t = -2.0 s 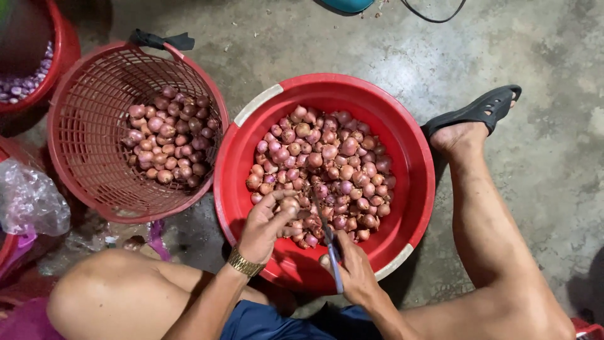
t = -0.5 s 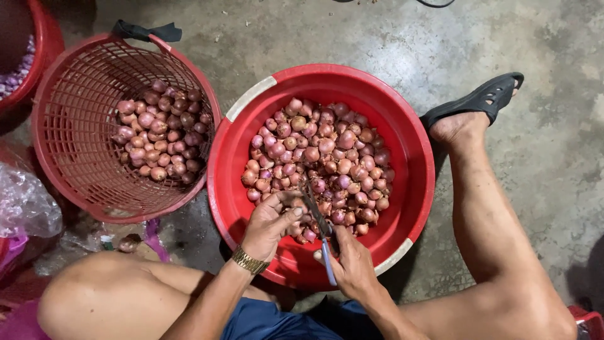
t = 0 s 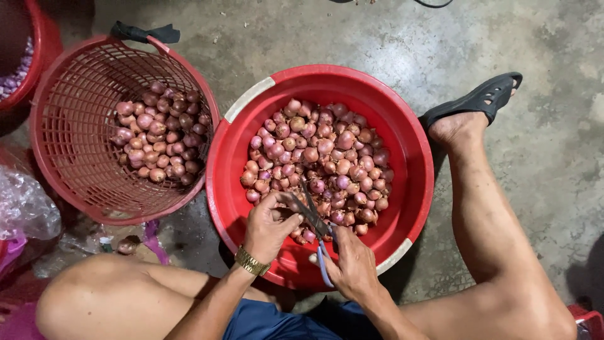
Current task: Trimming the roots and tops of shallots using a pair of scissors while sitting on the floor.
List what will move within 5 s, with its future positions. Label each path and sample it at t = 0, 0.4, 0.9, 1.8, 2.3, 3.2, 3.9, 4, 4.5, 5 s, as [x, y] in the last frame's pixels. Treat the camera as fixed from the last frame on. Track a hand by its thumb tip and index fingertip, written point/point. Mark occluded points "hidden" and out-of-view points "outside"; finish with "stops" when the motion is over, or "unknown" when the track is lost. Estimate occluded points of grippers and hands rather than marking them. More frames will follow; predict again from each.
scissors with blue-purple handles: [320, 234] [322, 234] [322, 236] [326, 235] [319, 232] [354, 216] [383, 216] [381, 216] [320, 233] [314, 235]
small reddish shallot: hidden hidden hidden hidden hidden hidden hidden hidden [294, 208] [275, 200]
left hand: [299, 220]/[294, 200] [299, 217]/[291, 198] [297, 218]/[290, 196] [285, 204]/[287, 197] [291, 209]/[291, 189] [255, 180]/[261, 175] [368, 215]/[368, 208] [369, 214]/[362, 209] [295, 219]/[296, 193] [283, 212]/[280, 190]
right hand: [315, 255]/[330, 231] [315, 255]/[331, 248] [317, 255]/[327, 251] [318, 253]/[331, 253] [318, 255]/[332, 239] [346, 232]/[343, 235] [370, 226]/[363, 233] [366, 227]/[358, 227] [315, 261]/[316, 250] [310, 266]/[328, 234]

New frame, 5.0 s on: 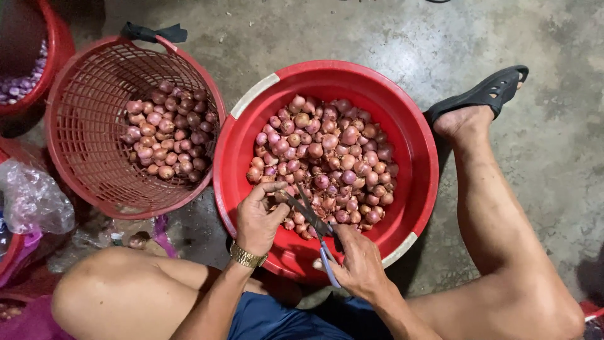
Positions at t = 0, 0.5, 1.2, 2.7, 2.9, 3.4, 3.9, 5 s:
scissors with blue-purple handles: [320, 230] [322, 226] [335, 231] [343, 225] [364, 207] [373, 203] [359, 208] [322, 227]
small reddish shallot: [280, 195] [293, 204] [299, 194] [249, 183] hidden hidden hidden hidden
small reddish shallot: hidden hidden hidden hidden hidden hidden [317, 195] [296, 201]
left hand: [289, 208]/[285, 186] [301, 215]/[300, 208] [302, 205]/[296, 181] [237, 177]/[243, 169] [212, 166]/[211, 159] [329, 223]/[328, 224] [322, 196]/[325, 190] [301, 214]/[295, 194]
right hand: [316, 261]/[333, 229] [321, 254]/[339, 241] [328, 249]/[340, 246] [335, 238]/[341, 241] [352, 222]/[352, 230] [360, 216]/[358, 227] [342, 230]/[347, 224] [320, 247]/[330, 236]

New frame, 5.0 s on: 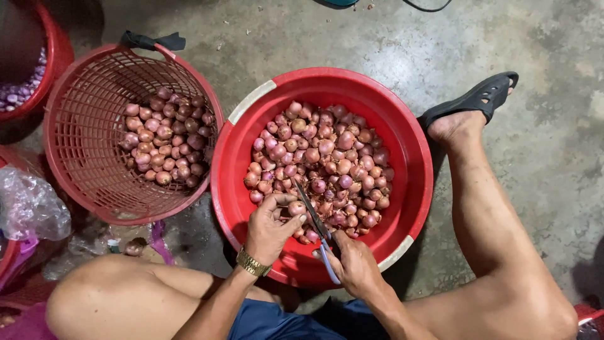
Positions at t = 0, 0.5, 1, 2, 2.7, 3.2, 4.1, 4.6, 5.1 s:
scissors with blue-purple handles: [322, 233] [320, 233] [324, 232] [325, 233] [322, 237] [375, 212] [375, 213] [328, 229] [320, 230]
small reddish shallot: [296, 208] [288, 203] [289, 200] [287, 195] [296, 206] hidden hidden hidden hidden
left hand: [301, 221]/[295, 200] [294, 212]/[284, 197] [287, 204]/[288, 186] [278, 198]/[285, 185] [288, 207]/[287, 200] [278, 191]/[281, 182] [333, 230]/[333, 231] [292, 212]/[297, 187] [290, 213]/[285, 193]
right hand: [320, 253]/[330, 242] [319, 255]/[334, 244] [318, 257]/[336, 237] [320, 257]/[334, 228] [318, 256]/[328, 258] [367, 222]/[356, 228] [356, 226]/[357, 236] [323, 250]/[325, 250] [315, 256]/[335, 240]

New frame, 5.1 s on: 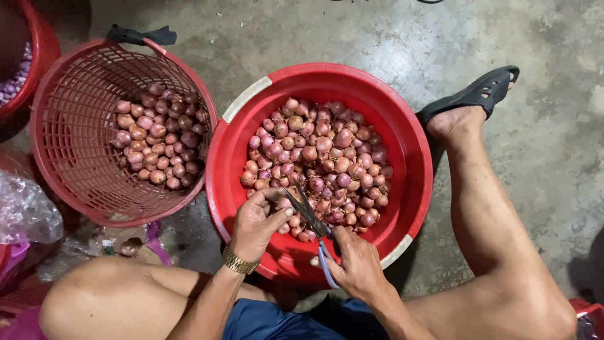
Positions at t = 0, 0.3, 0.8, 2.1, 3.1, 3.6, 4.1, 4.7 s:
scissors with blue-purple handles: [319, 231] [320, 235] [323, 234] [331, 229] [325, 238] [352, 218] [397, 209] [365, 216]
plump reddish shallot: [283, 203] [287, 203] [287, 203] [281, 192] [298, 212] [204, 160] [113, 151] [113, 151]
left hand: [288, 214]/[283, 195] [290, 211]/[288, 194] [297, 215]/[287, 195] [279, 201]/[283, 176] [301, 219]/[294, 202] [198, 168]/[219, 156] [342, 225]/[350, 211] [326, 201]/[325, 218]
right hand: [314, 259]/[334, 241] [318, 256]/[334, 254] [318, 257]/[337, 251] [325, 256]/[335, 249] [319, 257]/[332, 257] [343, 229]/[341, 239] [389, 217]/[372, 219] [347, 236]/[346, 237]

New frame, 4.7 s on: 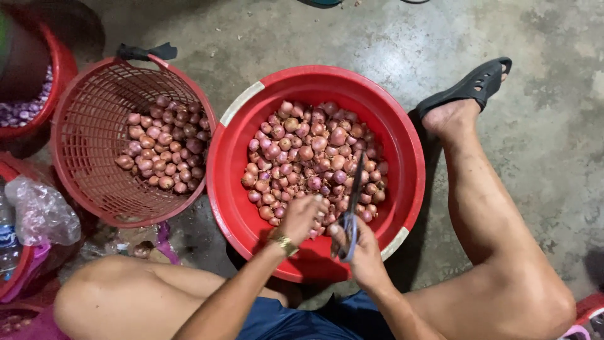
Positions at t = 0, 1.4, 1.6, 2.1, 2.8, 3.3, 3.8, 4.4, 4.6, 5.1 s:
scissors with blue-purple handles: [351, 210] [308, 228] [308, 229] [307, 229] [341, 210] [345, 208] [307, 227] [307, 229] [311, 226] [304, 223]
small purple shallot: [317, 201] [279, 204] [277, 204] [281, 207] [294, 219] [297, 225] [269, 196] [285, 213] [274, 199] [273, 204]
left hand: [317, 199]/[316, 215] [282, 218]/[280, 190] [280, 214]/[279, 191] [285, 219]/[279, 201] [295, 231]/[300, 214] [297, 232]/[304, 217] [273, 207]/[266, 188] [286, 217]/[278, 209] [272, 205]/[272, 187] [275, 208]/[274, 194]
right hand: [334, 230]/[334, 231] [300, 248]/[311, 247] [299, 252]/[316, 246] [300, 251]/[317, 238] [310, 239]/[319, 225] [316, 236]/[324, 226] [299, 249]/[315, 230] [302, 246]/[316, 248] [303, 246]/[320, 244] [300, 247]/[318, 229]

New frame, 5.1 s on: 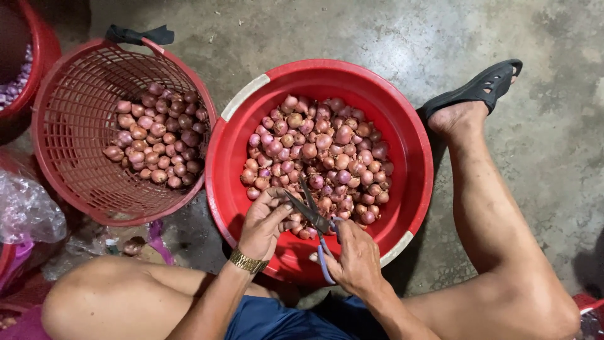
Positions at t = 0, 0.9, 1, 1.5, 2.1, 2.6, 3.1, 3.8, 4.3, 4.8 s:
scissors with blue-purple handles: [319, 225] [320, 225] [320, 225] [319, 226] [331, 230] [351, 215] [359, 210] [369, 202] [360, 207] [320, 226]
small purple shallot: [286, 205] [287, 212] [287, 212] [287, 212] [287, 206] [320, 234] [323, 232] hidden hidden hidden
left hand: [288, 209]/[286, 194] [295, 215]/[293, 202] [296, 216]/[292, 204] [295, 218]/[293, 200] [284, 204]/[286, 197] [315, 228]/[317, 227] [320, 228]/[323, 206] [180, 168]/[192, 157] [274, 189]/[268, 189] [282, 201]/[288, 190]
right hand: [314, 251]/[333, 231] [317, 250]/[336, 228] [320, 249]/[335, 228] [316, 251]/[335, 229] [322, 242]/[334, 245] [324, 241]/[333, 230] [329, 239]/[339, 227] [337, 229]/[345, 219] [334, 231]/[341, 220] [309, 250]/[314, 246]

